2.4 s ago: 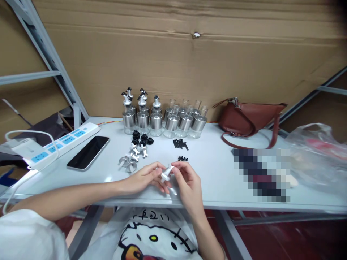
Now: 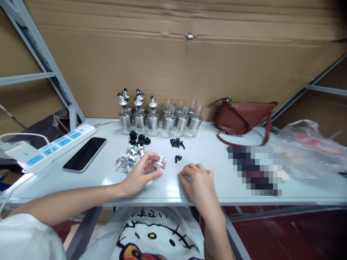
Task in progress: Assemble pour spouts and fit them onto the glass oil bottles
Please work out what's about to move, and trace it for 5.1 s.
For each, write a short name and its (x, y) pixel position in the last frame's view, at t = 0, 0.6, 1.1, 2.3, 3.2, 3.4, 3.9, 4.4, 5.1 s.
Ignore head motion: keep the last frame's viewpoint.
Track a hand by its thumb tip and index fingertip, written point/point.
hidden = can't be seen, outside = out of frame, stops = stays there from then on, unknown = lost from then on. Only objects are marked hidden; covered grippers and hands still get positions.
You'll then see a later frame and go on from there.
silver pour spout body: (159, 162) (159, 162) (160, 162) (162, 170) (162, 171) (162, 170) (162, 170) (161, 170) (161, 168)
small black spout tip: (179, 175) (166, 184) hidden (172, 166) (171, 166) stops
left hand: (162, 173)/(158, 161) (162, 172)/(158, 161) (162, 173)/(158, 161) (164, 177)/(167, 163) (164, 178)/(165, 164) (164, 178)/(165, 164) (164, 177)/(165, 164) (163, 177)/(165, 164) (160, 173)/(163, 162)
right hand: (183, 171)/(180, 177) (168, 186)/(167, 184) (167, 173)/(165, 174) (174, 166)/(170, 165) stops

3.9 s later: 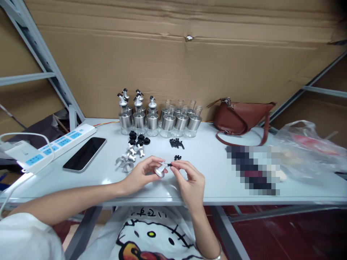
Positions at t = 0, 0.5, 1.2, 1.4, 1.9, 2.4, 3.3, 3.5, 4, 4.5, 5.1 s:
left hand: (163, 176)/(164, 164) (163, 176)/(164, 164) (160, 173)/(162, 162) (160, 173)/(163, 162) (160, 174)/(164, 163) (160, 176)/(165, 165) (159, 171)/(166, 165) (161, 177)/(166, 163) (160, 181)/(163, 176) (156, 170)/(157, 162) (148, 154)/(151, 147)

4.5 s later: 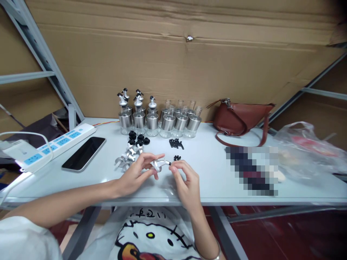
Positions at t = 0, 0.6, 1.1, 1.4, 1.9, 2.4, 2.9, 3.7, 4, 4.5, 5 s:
silver pour spout body: (159, 165) (163, 163) (163, 163) (163, 163) (168, 161) (165, 165) (167, 165) (160, 171) (163, 168) (161, 176) (157, 174)
small black spout tip: (170, 164) hidden hidden hidden hidden hidden hidden hidden (172, 173) (170, 174) (168, 174)
black ribbed rubber stopper: (133, 136) (133, 136) (132, 136) (132, 136) (132, 142) (154, 165) (157, 164) (153, 168) (157, 166) (157, 173) (150, 170)
left hand: (155, 170)/(156, 162) (147, 154)/(150, 147) (130, 134)/(131, 132) (131, 136)/(132, 133) (137, 143)/(137, 134) (147, 168)/(151, 170) (153, 169)/(154, 165) (155, 158)/(147, 174) (155, 164)/(152, 172) (146, 170)/(157, 173) (155, 161)/(143, 176)
right hand: (173, 167)/(171, 173) (170, 169)/(166, 167) (170, 169)/(167, 166) (170, 169)/(166, 166) (173, 167)/(171, 164) (173, 170)/(168, 167) (175, 168)/(168, 165) (171, 174)/(159, 174) (167, 172)/(162, 167) (164, 175)/(164, 188) (167, 174)/(160, 175)

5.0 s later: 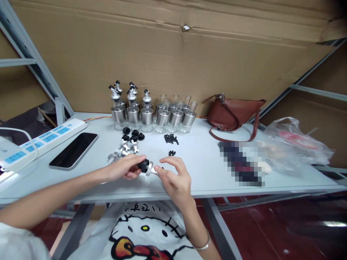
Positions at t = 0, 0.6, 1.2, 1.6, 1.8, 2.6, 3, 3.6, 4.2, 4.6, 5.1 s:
silver pour spout body: (151, 169) (158, 165) (156, 166) (157, 167) (156, 167) (154, 167) (155, 168) (156, 171) (156, 166) stops
black ribbed rubber stopper: (144, 166) (153, 164) (151, 166) (150, 166) (149, 166) (148, 166) (150, 167) (152, 170) (150, 164) stops
left hand: (149, 156)/(137, 172) (144, 165)/(152, 166) (143, 165)/(151, 168) (148, 169)/(150, 163) (149, 169)/(150, 164) (148, 167)/(151, 166) (147, 169)/(151, 171) (146, 171)/(152, 174) (149, 165)/(151, 162) (151, 159)/(144, 172) (147, 164)/(149, 165)
right hand: (161, 170)/(154, 170) (161, 165)/(160, 173) (159, 165)/(153, 168) (160, 169)/(155, 164) (162, 171)/(153, 168) (158, 172)/(152, 165) (158, 170)/(154, 166) (156, 167)/(156, 177) (158, 170)/(154, 168) (158, 171)/(151, 167) (160, 170)/(154, 166)

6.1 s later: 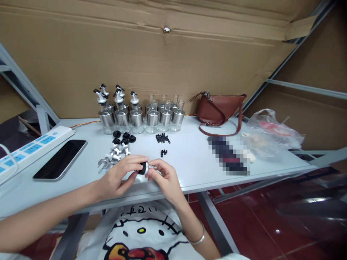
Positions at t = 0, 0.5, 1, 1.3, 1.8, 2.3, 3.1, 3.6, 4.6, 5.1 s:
silver pour spout body: (148, 168) (150, 167) (149, 166) (147, 167) (142, 170) (146, 173) (142, 172) (143, 174) (154, 166) (144, 171)
small black spout tip: hidden hidden hidden (156, 170) (156, 173) hidden hidden hidden hidden (138, 183)
black ribbed rubber stopper: (143, 168) (143, 167) (142, 166) (140, 166) (138, 169) (141, 173) (138, 172) (138, 174) (152, 162) (148, 165)
left hand: (135, 171)/(144, 170) (136, 169)/(143, 168) (136, 168)/(143, 164) (135, 169)/(141, 165) (138, 167)/(139, 167) (137, 177)/(143, 177) (140, 168)/(136, 169) (142, 174)/(136, 177) (147, 175)/(148, 163) (139, 171)/(146, 162)
right hand: (148, 169)/(146, 167) (146, 172)/(148, 162) (150, 167)/(148, 165) (150, 170)/(144, 165) (151, 173)/(139, 169) (148, 173)/(147, 174) (148, 176)/(139, 178) (146, 173)/(146, 177) (156, 159)/(157, 168) (142, 175)/(149, 163)

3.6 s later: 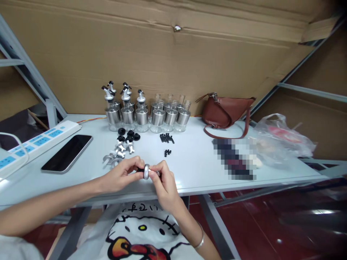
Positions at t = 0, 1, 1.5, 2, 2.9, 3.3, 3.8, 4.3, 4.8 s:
silver pour spout body: (147, 172) (158, 164) (148, 169) (150, 173) (149, 178) (149, 181) (149, 181) (151, 175) (147, 184)
small black spout tip: hidden hidden (142, 181) (148, 183) (146, 189) (143, 192) (143, 191) (147, 187) (141, 199)
black ribbed rubber stopper: (142, 171) (156, 161) (153, 163) (152, 165) (150, 170) (151, 173) (150, 174) (153, 168) (149, 177)
left hand: (147, 172)/(140, 175) (151, 173)/(153, 161) (144, 169)/(150, 160) (146, 169)/(150, 163) (143, 177)/(149, 166) (147, 180)/(151, 170) (145, 178)/(149, 170) (149, 178)/(153, 163) (143, 190)/(149, 175)
right hand: (150, 172)/(150, 175) (161, 157)/(161, 167) (146, 173)/(153, 161) (158, 170)/(155, 172) (155, 177)/(152, 167) (155, 183)/(155, 171) (153, 184)/(152, 170) (151, 176)/(154, 164) (145, 189)/(149, 180)

